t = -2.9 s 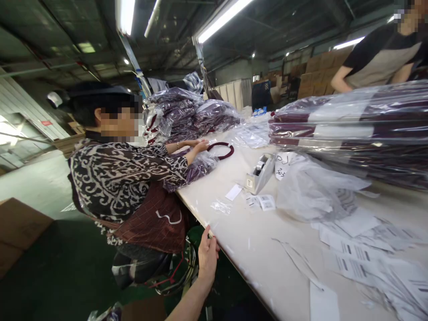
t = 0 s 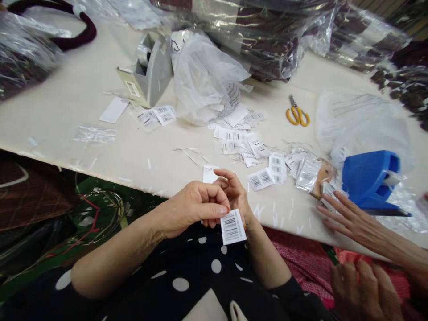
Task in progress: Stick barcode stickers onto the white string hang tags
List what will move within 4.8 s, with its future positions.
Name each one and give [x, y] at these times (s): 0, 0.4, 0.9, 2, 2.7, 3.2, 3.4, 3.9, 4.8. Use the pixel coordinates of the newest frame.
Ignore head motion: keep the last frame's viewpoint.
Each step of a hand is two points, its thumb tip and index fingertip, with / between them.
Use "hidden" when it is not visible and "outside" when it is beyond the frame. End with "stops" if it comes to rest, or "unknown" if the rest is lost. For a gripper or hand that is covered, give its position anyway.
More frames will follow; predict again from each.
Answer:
barcode sticker: [232, 227] [222, 195] [209, 188] [216, 182] [219, 185] [211, 186] stops
left hand: [232, 212]/[226, 215] [214, 188]/[210, 190] [202, 187]/[200, 187] [199, 201]/[206, 199] stops
right hand: [227, 218]/[216, 172] [231, 195]/[222, 174] [215, 189]/[216, 189] [222, 180]/[225, 184] [226, 185]/[227, 187] [216, 184]/[218, 188] stops

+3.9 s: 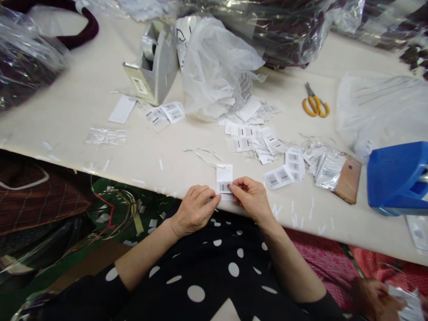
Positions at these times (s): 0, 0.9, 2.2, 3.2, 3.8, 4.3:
white string hang tag: [225, 180] [225, 180] [225, 180] [230, 184] [279, 197] [338, 181]
left hand: [213, 204]/[222, 198] [214, 204]/[223, 199] [214, 205]/[221, 198] [222, 151]/[216, 152] [311, 177]/[286, 180] [400, 124]/[383, 113]
right hand: [230, 184]/[231, 189] [230, 185]/[230, 189] [223, 205]/[217, 189] [225, 202]/[223, 189] [248, 195]/[251, 176] [349, 179]/[347, 174]

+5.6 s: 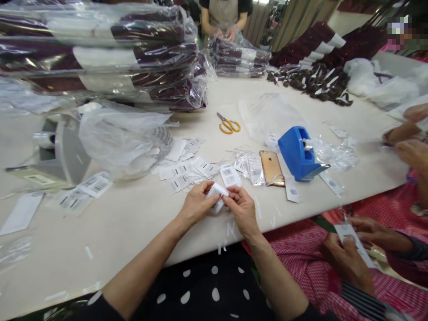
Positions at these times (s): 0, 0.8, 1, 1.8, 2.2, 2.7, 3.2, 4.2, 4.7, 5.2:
white string hang tag: hidden hidden hidden hidden hidden hidden hidden [16, 281] hidden [54, 264]
small barcode sticker sheet: [217, 196] [227, 193] stops
left hand: [218, 198]/[217, 188] [205, 171]/[204, 166] [218, 174]/[217, 171] [181, 138]/[182, 145] [166, 133]/[171, 143] [157, 133]/[163, 144] [139, 127]/[146, 134] [130, 153]/[139, 156] [158, 208]/[178, 178] [181, 211]/[191, 183]
right hand: [224, 196]/[227, 190] [239, 190]/[240, 186] [239, 190]/[239, 186] [186, 162]/[192, 159] [180, 164]/[178, 168] [171, 168]/[166, 172] [176, 170]/[173, 166] [133, 174]/[138, 177] [131, 157]/[139, 158] [134, 138]/[145, 139]

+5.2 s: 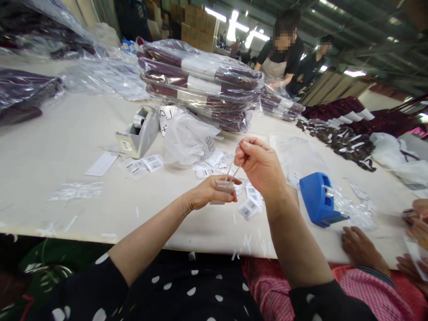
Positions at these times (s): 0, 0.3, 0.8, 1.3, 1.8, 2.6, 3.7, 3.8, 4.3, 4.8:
white string hang tag: [223, 190] [217, 214] [201, 218] [198, 215] stops
small barcode sticker sheet: [248, 209] [248, 209] [248, 209] [248, 209] [248, 209] [248, 208] [232, 225] [233, 224] [239, 223] [245, 207]
left hand: [236, 201]/[241, 185] [230, 215]/[230, 211] [209, 223]/[211, 225] [206, 218]/[208, 217] [192, 229]/[195, 229] [200, 225]/[203, 223] [237, 227]/[237, 230] [239, 227]/[237, 230] [242, 227]/[240, 233] [245, 211]/[243, 210]
right hand: [242, 144]/[244, 146] [227, 154]/[230, 155] [207, 166]/[213, 166] [206, 198]/[210, 200] [205, 204]/[208, 200] [254, 209]/[262, 205] [236, 227]/[231, 221] [237, 226]/[232, 222] [258, 218]/[251, 215] [266, 225]/[277, 216]

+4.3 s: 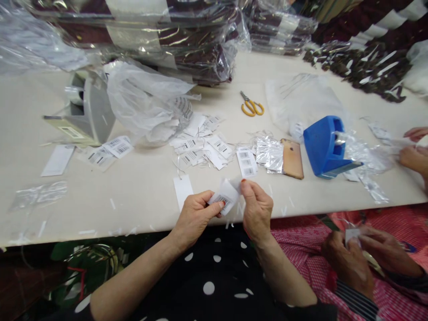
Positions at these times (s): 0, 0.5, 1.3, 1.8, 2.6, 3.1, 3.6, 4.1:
small barcode sticker sheet: [225, 196] [232, 177] [224, 180] stops
barcode sticker: hidden [245, 197] [223, 224] [210, 221] [210, 221] [204, 221] [199, 220] [190, 237]
left hand: [225, 203]/[224, 208] [228, 184]/[227, 182] [206, 198]/[203, 201] [87, 232]/[83, 239] [89, 234]/[87, 242] [65, 243]/[63, 250] [69, 234]/[74, 241] [94, 259]/[95, 272]
right hand: [243, 189]/[236, 187] [249, 199]/[263, 185] [226, 231]/[239, 186] [213, 227]/[214, 189] [214, 224]/[216, 194] [207, 223]/[208, 196] [203, 223]/[203, 198] [190, 239]/[200, 210]

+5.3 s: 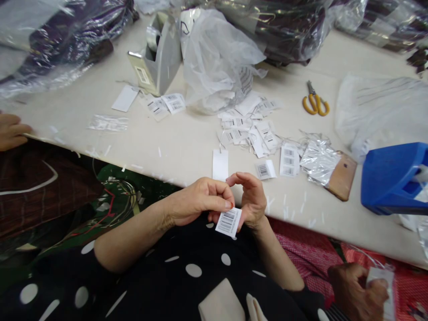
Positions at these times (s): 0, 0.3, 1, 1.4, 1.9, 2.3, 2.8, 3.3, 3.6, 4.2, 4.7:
barcode sticker: [229, 221] [225, 201] [221, 175] [224, 166] [220, 167] stops
left hand: [236, 208]/[233, 211] [224, 188]/[220, 193] [210, 178]/[211, 172] [214, 187]/[222, 183] [214, 187]/[220, 184] [214, 187]/[221, 184] [214, 186]/[221, 183] [214, 186]/[219, 185] [218, 186]/[216, 188] [215, 186]/[216, 189] [214, 138]/[210, 143]
right hand: [235, 231]/[241, 176] [235, 202]/[235, 174] [231, 176]/[233, 178] [230, 164]/[234, 167] [225, 165]/[228, 168] [224, 165]/[227, 168] [225, 166]/[227, 168] [225, 166]/[226, 169] [226, 167]/[227, 166] [220, 180]/[217, 167] [223, 184]/[218, 172]

